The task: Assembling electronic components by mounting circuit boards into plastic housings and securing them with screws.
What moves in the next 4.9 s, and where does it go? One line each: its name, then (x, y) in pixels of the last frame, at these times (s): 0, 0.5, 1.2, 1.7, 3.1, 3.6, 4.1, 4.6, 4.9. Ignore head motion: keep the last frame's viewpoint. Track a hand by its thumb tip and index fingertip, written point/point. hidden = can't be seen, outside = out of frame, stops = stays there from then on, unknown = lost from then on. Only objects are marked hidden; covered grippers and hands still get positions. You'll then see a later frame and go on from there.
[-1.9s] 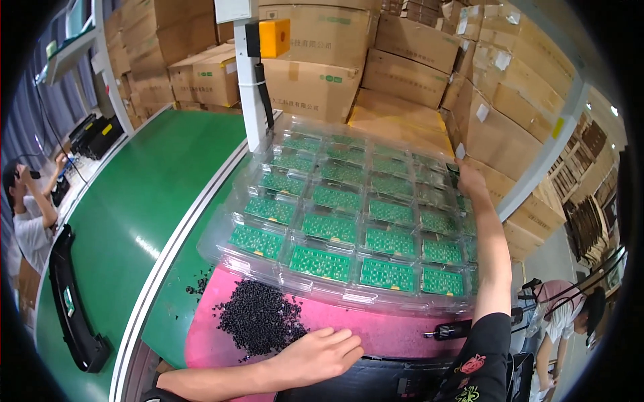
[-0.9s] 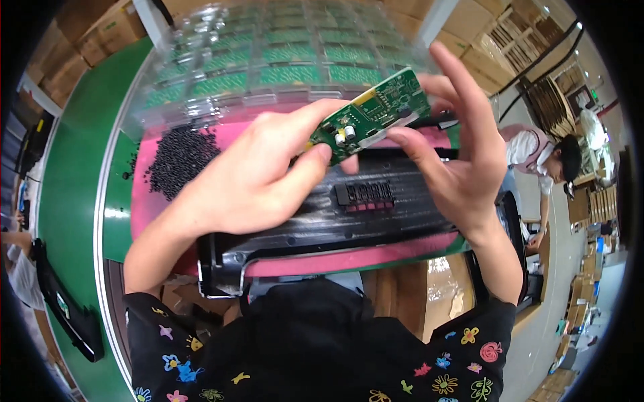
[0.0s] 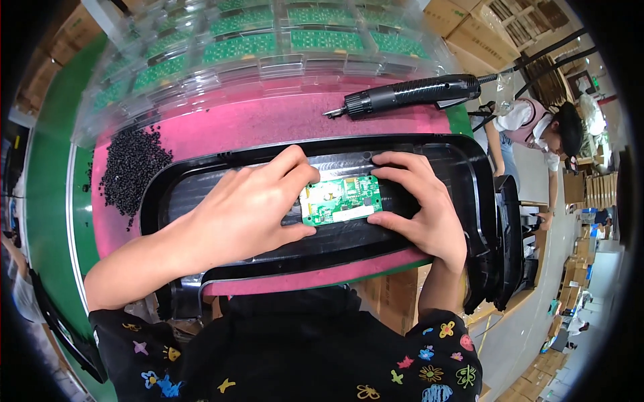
green circuit board: (341, 200) (342, 200) (342, 198) (334, 203) (344, 199) (343, 201) (339, 199) (323, 202) (323, 202)
black electric screwdriver: (411, 94) (411, 94) (413, 80) (462, 108) (481, 218) (483, 141) (476, 128) (460, 207) (446, 209)
left hand: (299, 229)/(310, 181) (300, 233)/(311, 179) (299, 228)/(309, 168) (315, 190)/(306, 152) (307, 217)/(306, 203) (300, 231)/(290, 220) (291, 228)/(275, 222) (316, 217)/(310, 201) (316, 215)/(313, 192)
right hand: (376, 217)/(380, 173) (377, 219)/(380, 174) (458, 65)/(466, 55) (535, 73)/(491, 38) (562, 286)/(567, 188) (492, 145)/(461, 95) (459, 140)/(424, 86) (568, 228)/(548, 165) (561, 244)/(540, 164)

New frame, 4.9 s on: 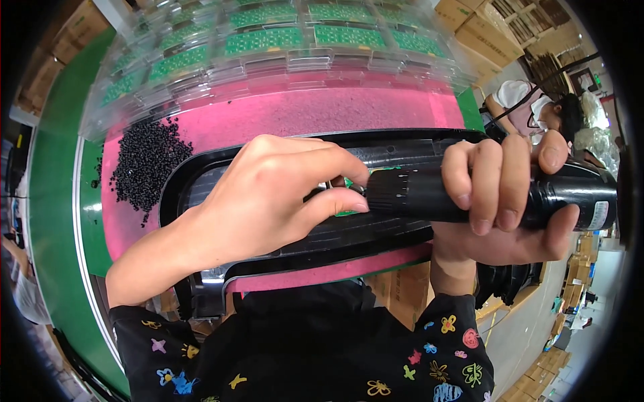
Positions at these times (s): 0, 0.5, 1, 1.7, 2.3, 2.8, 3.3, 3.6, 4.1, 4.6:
black electric screwdriver: (488, 196) (464, 160) (447, 129) (447, 160) (469, 196) (437, 228) (431, 235) (471, 241) (522, 196) (510, 183)
left hand: (348, 207)/(346, 184) (326, 138)/(320, 132) (320, 175)/(316, 167) (322, 184)/(314, 173) (338, 203)/(340, 186) (322, 186)/(312, 177) (315, 195)/(304, 187) (344, 215)/(327, 195) (328, 218)/(341, 178) (324, 207)/(337, 186)
right hand: (577, 229)/(560, 159) (524, 160)/(467, 101) (445, 138)/(411, 89) (521, 163)/(460, 99) (531, 243)/(486, 148) (411, 300)/(415, 190) (449, 301)/(433, 183) (549, 305)/(545, 215) (558, 230)/(538, 147) (535, 201)/(503, 145)

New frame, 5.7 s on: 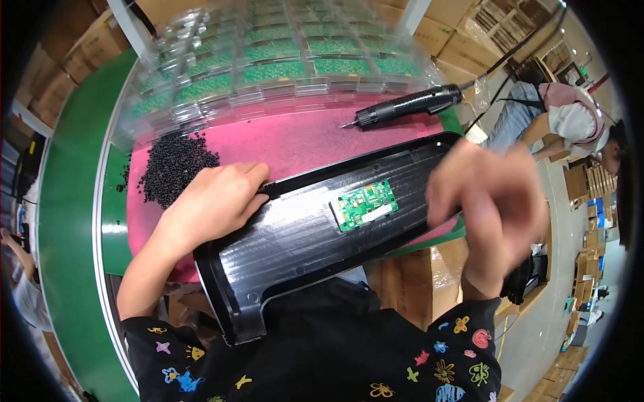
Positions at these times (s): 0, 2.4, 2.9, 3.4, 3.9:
green circuit board: (365, 205) (365, 205) (293, 204) (31, 242) (57, 286)
black plastic housing: (327, 223) (323, 229) (302, 217) (66, 236) (68, 271)
clear plastic tray: (282, 55) (282, 55) (282, 55) (262, 49) (262, 51)
left hand: (261, 199)/(255, 183) (232, 263)/(228, 248) (179, 274)/(176, 249) (91, 295)/(72, 279) (68, 291)/(69, 291)

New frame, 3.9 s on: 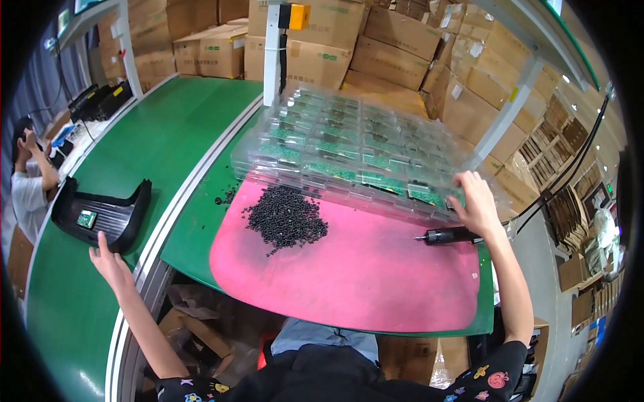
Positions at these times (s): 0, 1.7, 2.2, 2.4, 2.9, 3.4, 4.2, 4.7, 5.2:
black plastic housing: (101, 216) hidden (150, 293) stops
clear plastic tray: (357, 146) (518, 110) hidden hidden hidden hidden hidden hidden hidden
black plastic housing: hidden hidden (505, 344) (505, 344) (505, 344) (505, 344) (505, 344) (551, 304) (405, 290)
left hand: (97, 233)/(94, 231) (366, 393)/(363, 393) (374, 374)/(375, 375) (374, 370)/(375, 372) (369, 365)/(369, 366) (370, 363)/(369, 364) (373, 371)/(374, 370) (391, 373)/(395, 375) (372, 248)/(386, 223)
right hand: (450, 199)/(455, 185) (618, 243)/(617, 242) unknown

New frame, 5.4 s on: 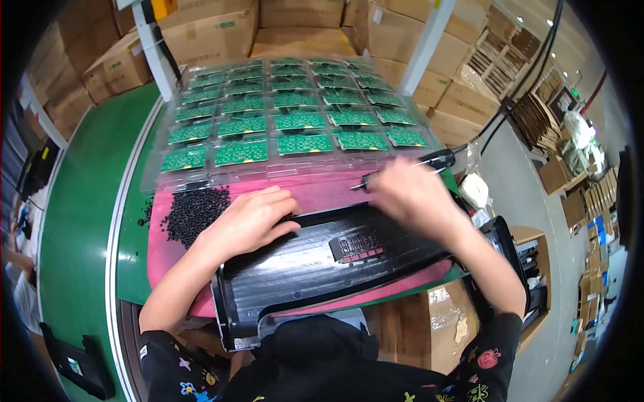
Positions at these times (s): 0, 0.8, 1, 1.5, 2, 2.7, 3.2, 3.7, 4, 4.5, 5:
black electric screwdriver: (428, 164) (428, 164) (428, 164) (428, 164) (428, 164) (428, 164) (417, 170) (406, 137) (418, 168) (448, 216) (443, 229)
green circuit board: hidden (347, 221) (367, 225) (372, 229) (359, 244) stops
left hand: (295, 226)/(294, 211) (301, 215)/(328, 181) (322, 236)/(350, 196) (334, 253)/(341, 211) (330, 267)/(332, 234) (331, 263)/(333, 228) (227, 210)/(231, 192) (231, 202)/(238, 190) (313, 208)/(318, 194) (343, 225)/(345, 220) (345, 238)/(347, 229)
right hand: (381, 205)/(380, 189) (349, 197)/(326, 192) (371, 207)/(354, 209) (401, 248)/(400, 204) (387, 260)/(381, 227) (387, 259)/(383, 220) (449, 155)/(451, 145) (421, 112)/(404, 106) (474, 137)/(434, 118) (520, 208)/(484, 176) (519, 248)/(494, 207)

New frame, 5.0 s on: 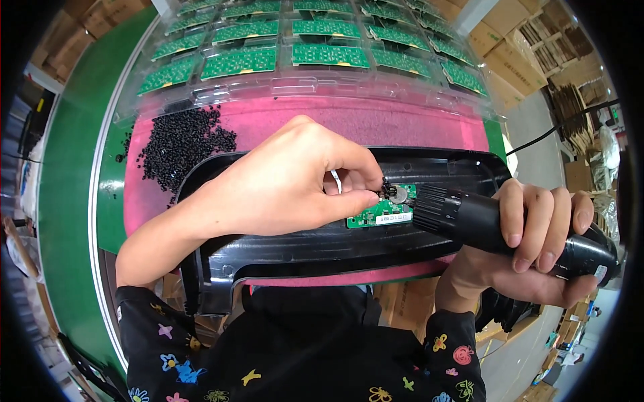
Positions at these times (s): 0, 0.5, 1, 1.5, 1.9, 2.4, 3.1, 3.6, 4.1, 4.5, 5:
black electric screwdriver: (513, 231) (522, 195) (510, 168) (505, 172) (500, 227) (481, 206) (432, 159) (427, 160) (479, 222) (443, 216) (379, 256)
left hand: (366, 200)/(371, 186) (353, 218)/(354, 202) (332, 223)/(338, 207) (326, 215)/(329, 208) (359, 218)/(360, 196) (357, 161)/(358, 152) (341, 139)/(340, 132) (338, 162)/(339, 151) (352, 198)/(355, 182) (346, 183)/(353, 168) (362, 178)/(347, 166)
right hand: (584, 296)/(581, 225) (591, 241)/(556, 161) (566, 173)/(509, 129) (564, 179)/(510, 130) (581, 275)/(570, 213) (575, 257)/(540, 176) (532, 161)/(432, 108) (511, 179)/(420, 111) (582, 305)/(571, 207) (543, 276)/(473, 175) (468, 343)/(433, 216)

